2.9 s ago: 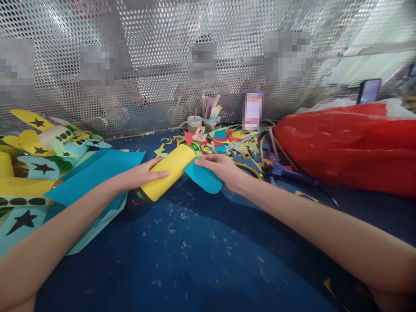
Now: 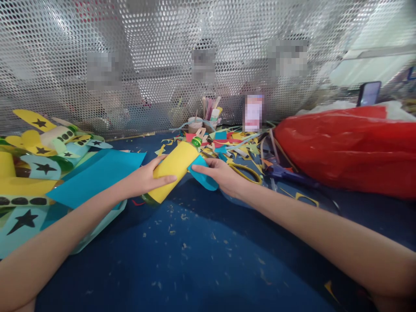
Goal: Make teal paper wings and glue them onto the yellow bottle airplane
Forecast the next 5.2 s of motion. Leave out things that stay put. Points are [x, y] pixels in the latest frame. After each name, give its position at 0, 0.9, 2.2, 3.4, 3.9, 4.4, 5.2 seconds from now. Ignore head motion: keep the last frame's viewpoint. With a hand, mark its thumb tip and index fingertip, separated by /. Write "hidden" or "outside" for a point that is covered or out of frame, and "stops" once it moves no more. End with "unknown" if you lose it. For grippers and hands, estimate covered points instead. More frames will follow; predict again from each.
yellow paper-wrapped bottle: [172, 172] [167, 171] [187, 163] [154, 144] [157, 142] [184, 154] [186, 155]
rounded teal paper wing: [203, 175] [198, 154] [160, 161] stops
dark blue glue gun: [285, 174] [285, 174] [285, 174] [274, 171] [270, 149] [228, 189] [222, 192]
left hand: [175, 176]/[169, 156] [166, 165]/[173, 156] [157, 165]/[164, 162] [151, 155]/[146, 154] [154, 158]/[148, 151] [174, 173]/[171, 160] [175, 174]/[173, 162]
right hand: [190, 166]/[193, 170] [213, 140]/[197, 155] [213, 139]/[205, 148] [285, 177]/[282, 174] [260, 153]/[266, 145] [219, 195]/[220, 207] [213, 201]/[216, 208]

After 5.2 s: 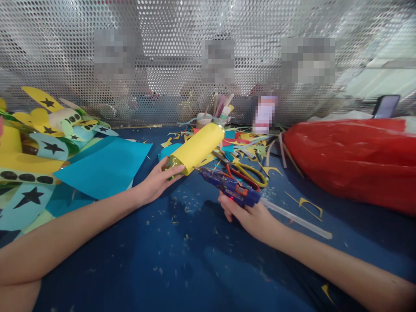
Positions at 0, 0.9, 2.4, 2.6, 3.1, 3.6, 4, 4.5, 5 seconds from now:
yellow paper-wrapped bottle: [196, 148] [197, 148] [199, 149] [199, 149] [196, 148] [170, 126] [159, 130] [155, 131] [173, 137]
rounded teal paper wing: [168, 152] [168, 152] [168, 152] [168, 152] [168, 152] [168, 152] [168, 152] [163, 161] [182, 164]
dark blue glue gun: [233, 187] [231, 188] [236, 184] [238, 179] [276, 157] [273, 163] [282, 172] stops
left hand: [184, 166]/[182, 154] [186, 166]/[182, 154] [185, 166]/[182, 153] [185, 166]/[183, 153] [184, 164]/[181, 151] [164, 142]/[160, 132] [157, 141]/[153, 137] [153, 141]/[149, 139] [163, 146]/[163, 141]
right hand: [220, 196]/[221, 203] [218, 194]/[226, 210] [222, 192]/[231, 208] [225, 187]/[234, 205] [255, 162]/[262, 165] [285, 170]/[274, 161] [247, 166]/[253, 161] [172, 158]/[168, 154] [185, 158]/[188, 161]

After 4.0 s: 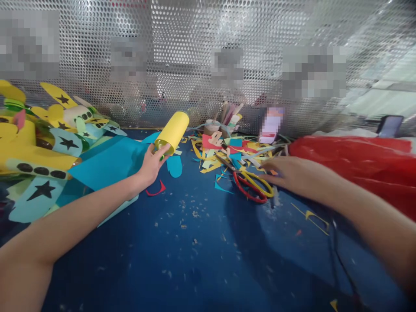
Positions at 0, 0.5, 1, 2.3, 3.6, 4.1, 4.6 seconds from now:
yellow paper-wrapped bottle: [172, 133] [168, 134] [185, 142] [197, 148] [200, 145] [200, 148] [199, 151]
rounded teal paper wing: [172, 162] [173, 164] [195, 169] [194, 168] [193, 167] [191, 170] [188, 172]
left hand: [170, 144]/[165, 140] [166, 144]/[161, 142] [176, 149]/[175, 145] [184, 160]/[181, 151] [186, 166]/[184, 149] [181, 155]/[181, 155] [175, 149]/[176, 155]
right hand: [256, 175]/[263, 171] [180, 161]/[177, 157] [197, 163]/[198, 166] [195, 161]/[196, 165] [191, 168]/[191, 166] [190, 169]/[189, 168] [190, 168]/[187, 171]

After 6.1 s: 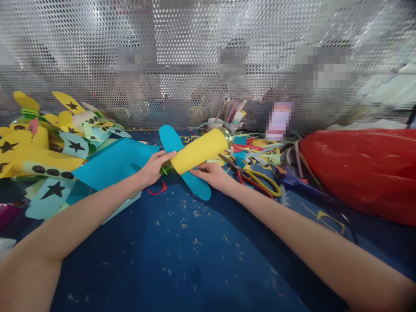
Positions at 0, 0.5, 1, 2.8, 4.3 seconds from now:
yellow paper-wrapped bottle: [199, 151] [191, 144] [179, 136] [168, 134] [168, 134]
rounded teal paper wing: [187, 173] [188, 164] [175, 147] [160, 145] [160, 145]
teal paper sheet: [116, 165] [116, 165] [116, 165] [116, 165] [129, 201]
left hand: [177, 150]/[169, 159] [176, 149]/[174, 150] [167, 143]/[163, 144] [143, 121]/[140, 123] [170, 188]/[164, 177]
right hand: [189, 172]/[186, 174] [192, 161]/[187, 166] [190, 165]/[188, 180] [193, 172]/[189, 172] [191, 173]/[188, 174]

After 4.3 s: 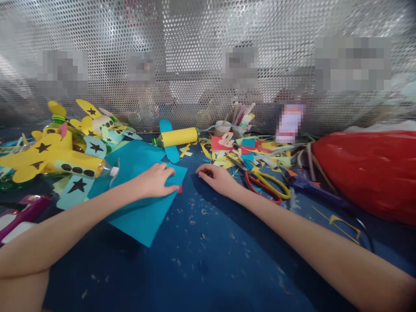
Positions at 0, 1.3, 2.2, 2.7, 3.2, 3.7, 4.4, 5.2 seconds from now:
teal paper sheet: [144, 195] [189, 190] [198, 179] [199, 176] [198, 176] [192, 174] stops
left hand: [179, 187]/[173, 176] [198, 228]/[205, 195] [175, 188]/[173, 186] [176, 187]/[173, 186] [177, 187]/[173, 184] [179, 195]/[193, 194] [186, 203]/[194, 199] [187, 206]/[197, 200]
right hand: [199, 173]/[196, 174] [196, 180]/[199, 181] [226, 196]/[234, 198] [231, 192]/[238, 188] [231, 196]/[236, 198] [229, 196]/[234, 199] [231, 195]/[234, 197] [216, 221]/[201, 204]

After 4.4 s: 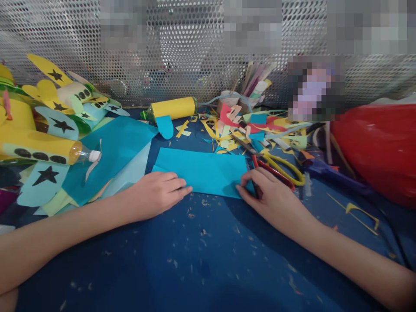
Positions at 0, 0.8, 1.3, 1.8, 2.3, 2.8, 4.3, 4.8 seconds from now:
teal paper sheet: [200, 172] [199, 171] [199, 172] [200, 172] [200, 171] [200, 171] [201, 173] [202, 152]
left hand: [183, 196]/[193, 190] [185, 199]/[196, 191] [185, 204]/[201, 193] [186, 203]/[201, 191] [186, 202]/[201, 191] [186, 202]/[200, 191] [174, 188]/[179, 177] [193, 145]/[186, 146]
right hand: [239, 184]/[241, 186] [219, 215]/[201, 197] [222, 208]/[210, 196] [246, 202]/[232, 205] [253, 201]/[248, 208] [231, 205]/[214, 197] [231, 196]/[221, 180] [222, 160]/[216, 151]

